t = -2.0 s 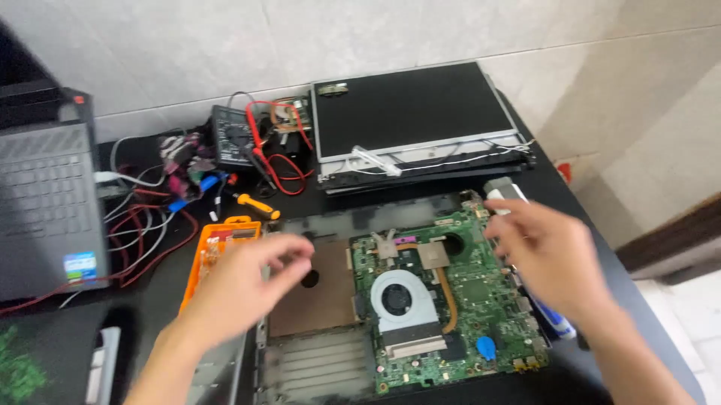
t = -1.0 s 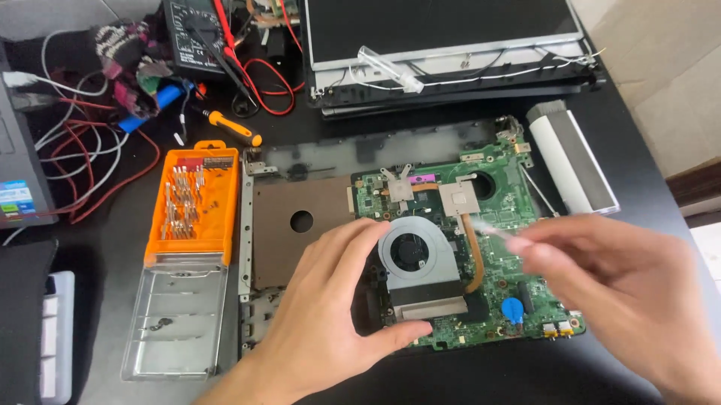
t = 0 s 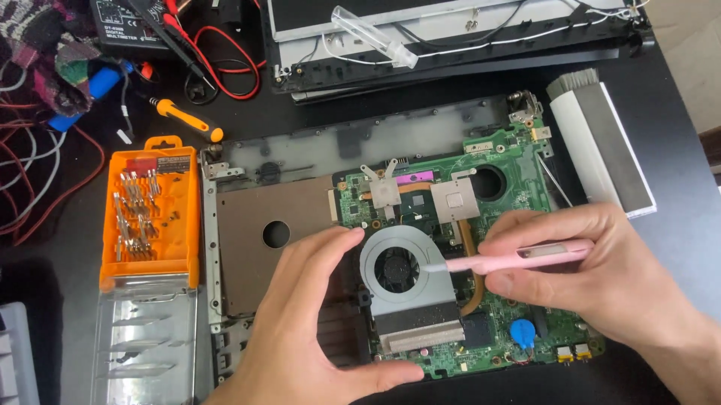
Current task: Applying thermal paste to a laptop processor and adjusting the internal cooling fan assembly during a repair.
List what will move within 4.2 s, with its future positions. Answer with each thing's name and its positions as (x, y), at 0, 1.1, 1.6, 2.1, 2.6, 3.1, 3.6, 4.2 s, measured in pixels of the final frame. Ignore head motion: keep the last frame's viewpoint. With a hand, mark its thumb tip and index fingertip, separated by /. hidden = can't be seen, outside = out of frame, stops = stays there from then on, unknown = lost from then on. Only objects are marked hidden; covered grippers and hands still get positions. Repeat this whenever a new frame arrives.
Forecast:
cooling fan with copper heatsink: (410, 270) (395, 282) (397, 286) (399, 290) (398, 289) (396, 291) (394, 291) (390, 293)
small pink brush: (516, 258) (525, 292) (532, 274) (533, 270) (529, 270) (519, 302) (514, 307) (508, 315)
left hand: (418, 369)/(361, 229) (406, 361)/(361, 250) stops
right hand: (492, 285)/(474, 256) (465, 303)/(451, 299) (477, 274)/(466, 278) (478, 270)/(473, 279) (477, 273)/(465, 283) (455, 306)/(437, 301) (453, 308)/(433, 297) (453, 305)/(443, 293)

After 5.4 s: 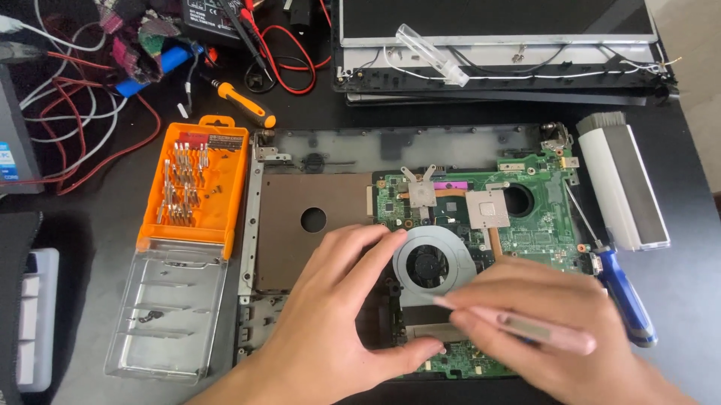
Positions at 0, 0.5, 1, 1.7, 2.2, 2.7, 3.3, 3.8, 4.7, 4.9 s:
small pink brush: (516, 324) (508, 316) (510, 318) (513, 318) (528, 321) (557, 316) (572, 287) (573, 285) (554, 260) (541, 251)
left hand: (438, 346)/(404, 233) (438, 346)/(402, 234) (439, 347)/(405, 235) (437, 349)/(403, 235) (436, 347)/(402, 234) (437, 344)/(404, 232) (439, 343)/(405, 231) (440, 344)/(405, 230) (437, 346)/(406, 235) (434, 353)/(385, 210)
right hand: (456, 322)/(441, 301) (455, 316)/(438, 289) (453, 317)/(433, 296) (457, 312)/(445, 285) (472, 310)/(462, 305) (495, 314)/(479, 302) (515, 290)/(499, 287) (515, 289)/(499, 289) (501, 260)/(489, 248) (487, 250)/(479, 239)

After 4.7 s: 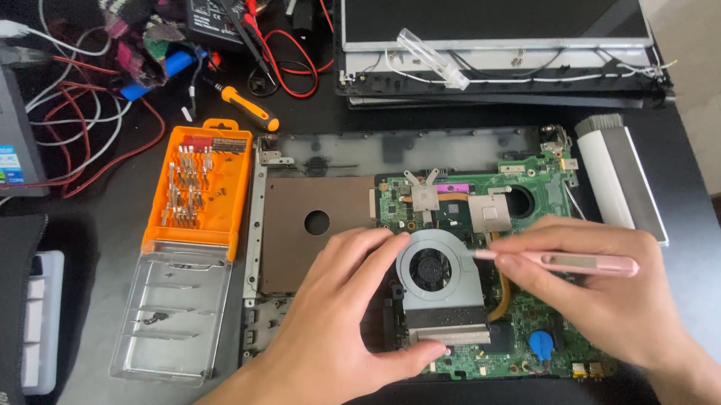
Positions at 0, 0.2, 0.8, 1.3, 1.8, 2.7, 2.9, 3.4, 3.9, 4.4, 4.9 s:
small pink brush: (554, 261) (541, 252) (543, 253) (564, 255) (554, 250) (555, 257) (562, 270) (565, 285) (564, 298) (569, 296) (572, 286)
left hand: (440, 347)/(409, 237) (436, 353)/(387, 213) (437, 352)/(395, 219) (437, 349)/(399, 224) (437, 349)/(401, 225) stops
right hand: (502, 261)/(490, 249) (488, 251)/(480, 241) (489, 250)/(480, 243) (509, 251)/(501, 257) (502, 248)/(492, 243) (502, 254)/(490, 251) (504, 274)/(494, 272) (504, 282)/(489, 282) (500, 286)/(494, 286) (507, 290)/(489, 288) (508, 285)/(495, 288)

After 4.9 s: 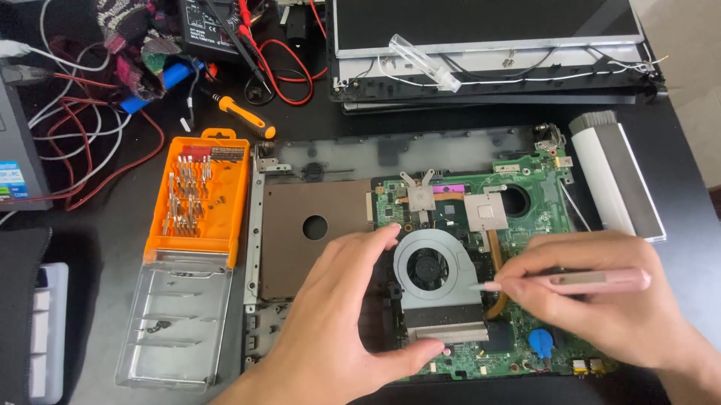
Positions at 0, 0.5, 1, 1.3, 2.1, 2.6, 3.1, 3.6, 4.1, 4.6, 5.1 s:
cooling fan with copper heatsink: (439, 271) (439, 270) (440, 269) (439, 270) (440, 270) (439, 270) (443, 271) (451, 286) (451, 286) (451, 286) (462, 273)
small pink brush: (566, 282) (571, 278) (565, 279) (559, 296) (556, 291) (558, 274) (560, 279) (606, 275) (435, 390) (329, 296) (323, 296)
left hand: (438, 347)/(399, 231) (438, 347)/(399, 231) (437, 347)/(399, 230) (438, 347)/(398, 230) (438, 347)/(399, 230) (438, 349)/(399, 231) (447, 361)/(398, 229) (441, 396)/(405, 241) outside/(464, 389) (328, 293)/(343, 301) (336, 289)/(353, 289)
right hand: (503, 283)/(491, 287) (507, 282)/(502, 288) (505, 288)/(490, 287) (499, 311)/(487, 306) (499, 293)/(481, 290) (503, 274)/(489, 266) (502, 289)/(482, 275) (533, 261)/(543, 240) (435, 341)/(437, 332) (412, 357)/(527, 273) (459, 337)/(533, 223)

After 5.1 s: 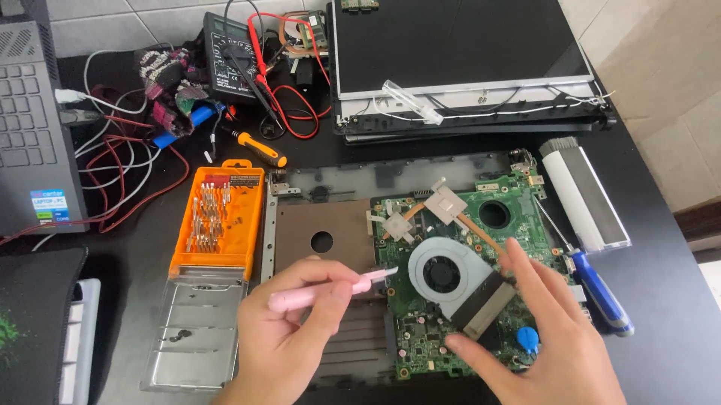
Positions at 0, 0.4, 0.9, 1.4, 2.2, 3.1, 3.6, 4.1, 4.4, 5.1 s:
cooling fan with copper heatsink: (451, 272) (453, 266) (455, 262) (456, 272) (431, 288) (428, 288) (427, 285) (427, 284) (426, 280) (419, 272)
small pink brush: (332, 290) (339, 286) (335, 282) (311, 281) (353, 280) (346, 287) (345, 290) (340, 289) (338, 280) (342, 297)
left hand: (344, 283)/(357, 285) (348, 287)/(373, 273) (348, 281)/(369, 267) (334, 274)/(350, 266) (375, 273)/(387, 276) (371, 279)/(386, 296) (366, 281)/(379, 298) (363, 283)/(375, 297) (364, 281)/(379, 287) (365, 287)/(374, 300)
right hand: (453, 334)/(510, 230) (442, 322)/(475, 218) (444, 324)/(450, 206) (474, 333)/(449, 238) (457, 341)/(410, 247) (459, 341)/(410, 249) (456, 340)/(412, 248) (453, 343)/(413, 249) (448, 346)/(414, 246) (429, 339)/(422, 237)

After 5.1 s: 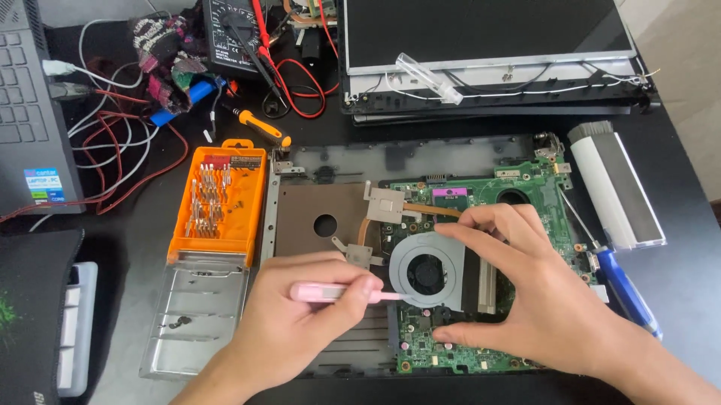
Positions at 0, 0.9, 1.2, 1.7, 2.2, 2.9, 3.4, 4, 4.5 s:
cooling fan with copper heatsink: (430, 268) (437, 255) (442, 249) (440, 249) (441, 250) (440, 248) (440, 248) (442, 252) (427, 296)
small pink brush: (347, 294) (352, 299) (355, 295) (355, 293) (347, 277) (368, 295) (373, 303) (365, 292) (382, 321)
left hand: (371, 283)/(381, 297) (376, 286)/(387, 300) (381, 286)/(399, 277) (382, 284)/(402, 271) (374, 269)/(391, 256) (394, 287)/(404, 278) (400, 296)/(416, 287) (390, 289)/(407, 280) (412, 317)/(421, 310)
right hand: (438, 337)/(434, 229) (427, 320)/(453, 221) (422, 311)/(462, 221) (415, 310)/(465, 226) (417, 309)/(462, 224) (412, 305)/(468, 226) (415, 305)/(465, 226) (438, 324)/(453, 220) (443, 376)/(411, 268)

